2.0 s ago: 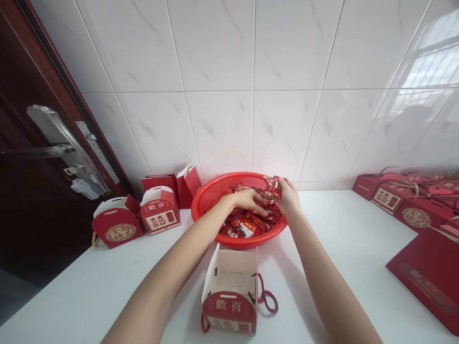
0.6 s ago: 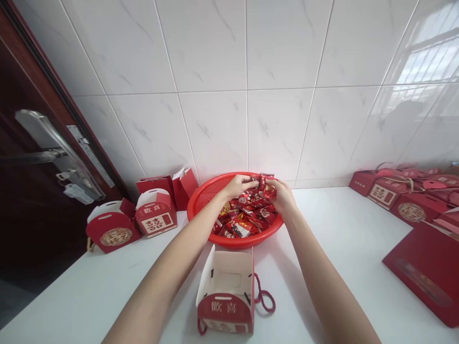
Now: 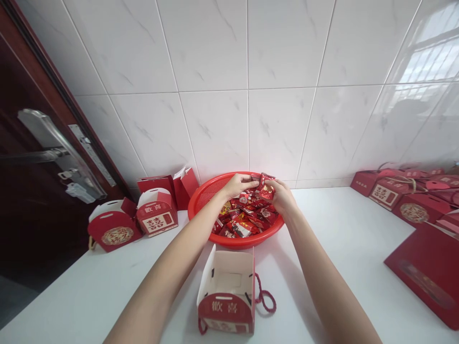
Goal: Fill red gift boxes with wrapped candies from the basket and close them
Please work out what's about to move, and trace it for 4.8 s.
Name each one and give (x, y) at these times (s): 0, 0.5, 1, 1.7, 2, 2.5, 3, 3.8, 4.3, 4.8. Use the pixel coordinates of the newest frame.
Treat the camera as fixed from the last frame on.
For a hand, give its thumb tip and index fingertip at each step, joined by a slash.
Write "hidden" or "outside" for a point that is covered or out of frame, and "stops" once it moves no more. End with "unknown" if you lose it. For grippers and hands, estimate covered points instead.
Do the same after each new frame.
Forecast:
white and red wrapped candy: hidden hidden hidden (240, 195) (240, 195) (241, 192) (246, 188) hidden hidden (252, 197)
left hand: (263, 184)/(261, 185) (255, 175)/(255, 182) (251, 192)/(244, 192) (253, 178)/(249, 180) (248, 171)/(247, 181) (246, 189)/(245, 187) (248, 188)/(244, 191) (260, 194)/(256, 195) (259, 198)/(256, 198) (260, 203)/(254, 204)

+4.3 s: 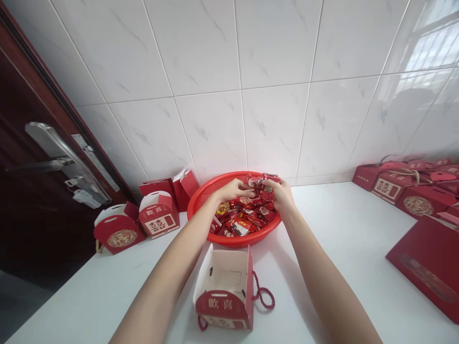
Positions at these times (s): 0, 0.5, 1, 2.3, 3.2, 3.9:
red gift box with red cord handles: (224, 290) (224, 290) (224, 290) (224, 290) (227, 297) (228, 304)
handful of red wrapped candies: (266, 185) (263, 188) (264, 185) (239, 239) (234, 229) (240, 265)
white and red wrapped candy: hidden (248, 196) (240, 208) (232, 210) hidden (230, 214)
left hand: (256, 197)/(254, 197) (257, 202)/(251, 203) (236, 210)/(238, 205) (233, 202)/(236, 200) (215, 289)/(220, 273) (212, 343)/(232, 268)
right hand: (262, 181)/(265, 178) (260, 182)/(263, 178) (256, 181)/(259, 178) (227, 267)/(220, 259) (216, 257)/(209, 256) (231, 272)/(205, 296)

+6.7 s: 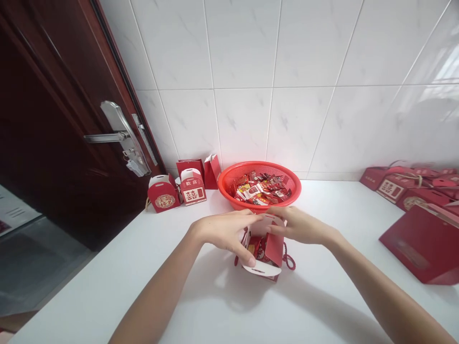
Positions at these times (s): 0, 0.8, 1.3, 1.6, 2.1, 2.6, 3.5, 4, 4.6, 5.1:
red gift box with red cord handles: (263, 252) (274, 257) (273, 259) (275, 258) (278, 260) (280, 260) (271, 256) stops
left hand: (256, 269)/(269, 219) (266, 258)/(262, 212) (257, 232)/(262, 232) (264, 246)/(265, 236) (267, 259)/(270, 248) (268, 272)/(273, 248) (258, 249)/(270, 239) (258, 250)/(273, 241) stops
right hand: (267, 228)/(259, 222) (282, 228)/(279, 230) (284, 227)/(278, 233) (286, 224)/(278, 231) (287, 224)/(282, 236) (285, 228)/(277, 230) (279, 240)/(269, 231) (279, 240)/(269, 232) stops

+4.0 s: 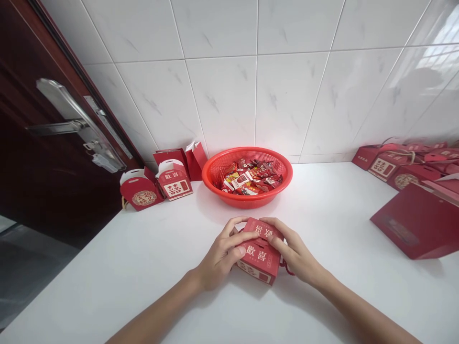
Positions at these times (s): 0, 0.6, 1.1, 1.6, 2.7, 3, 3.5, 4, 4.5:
red gift box with red cord handles: (259, 251) (259, 253) (258, 252) (255, 244) (251, 236) (261, 236) (261, 239) stops
left hand: (245, 245)/(261, 234) (245, 246)/(261, 235) (245, 247)/(260, 236) (243, 240)/(253, 227) (240, 233)/(236, 210) (223, 223)/(228, 217) (233, 242)/(236, 223) (255, 262)/(251, 228) (257, 255)/(255, 229)
right hand: (268, 233)/(258, 224) (268, 232)/(257, 226) (268, 232)/(256, 228) (278, 215)/(274, 224) (302, 216)/(293, 204) (303, 209)/(301, 197) (297, 223)/(293, 207) (263, 269)/(254, 248) (255, 254)/(251, 247)

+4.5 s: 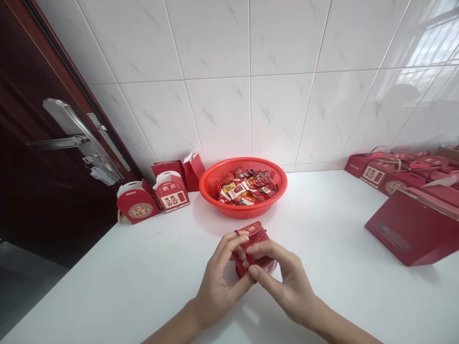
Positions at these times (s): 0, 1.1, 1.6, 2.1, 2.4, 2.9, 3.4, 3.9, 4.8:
red gift box with red cord handles: (255, 251) (271, 268) (269, 266) (270, 266) (273, 261) (291, 238) (294, 242) (327, 230) (365, 239)
left hand: (254, 267)/(251, 240) (263, 285)/(263, 251) (261, 281)/(269, 260) (261, 282)/(264, 245) (257, 275)/(252, 234) (252, 266)/(251, 232) (251, 263)/(253, 234) (250, 263)/(253, 237) (251, 265)/(255, 240)
right hand: (251, 265)/(246, 258) (275, 251)/(268, 239) (261, 256)/(254, 250) (268, 251)/(260, 240) (277, 230)/(272, 210) (284, 208)/(275, 195) (289, 223)/(276, 209) (330, 191)/(325, 179) (325, 190)/(329, 186)

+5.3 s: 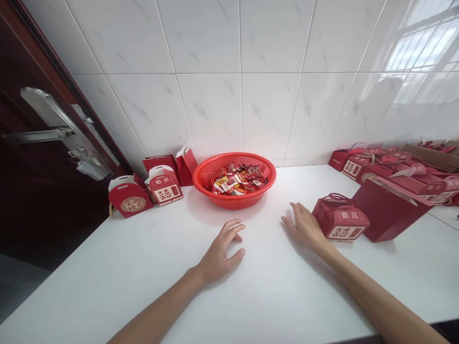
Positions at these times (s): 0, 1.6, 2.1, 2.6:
red gift box with round gold emblem: (130, 197) (128, 198) (129, 199) (165, 227)
left hand: (242, 249)/(247, 229) (125, 210)/(109, 198) (128, 199)/(128, 191) (136, 219)/(130, 231)
right hand: (284, 216)/(288, 204) (305, 204)/(305, 203) (295, 209)/(293, 206) (289, 207)/(285, 204)

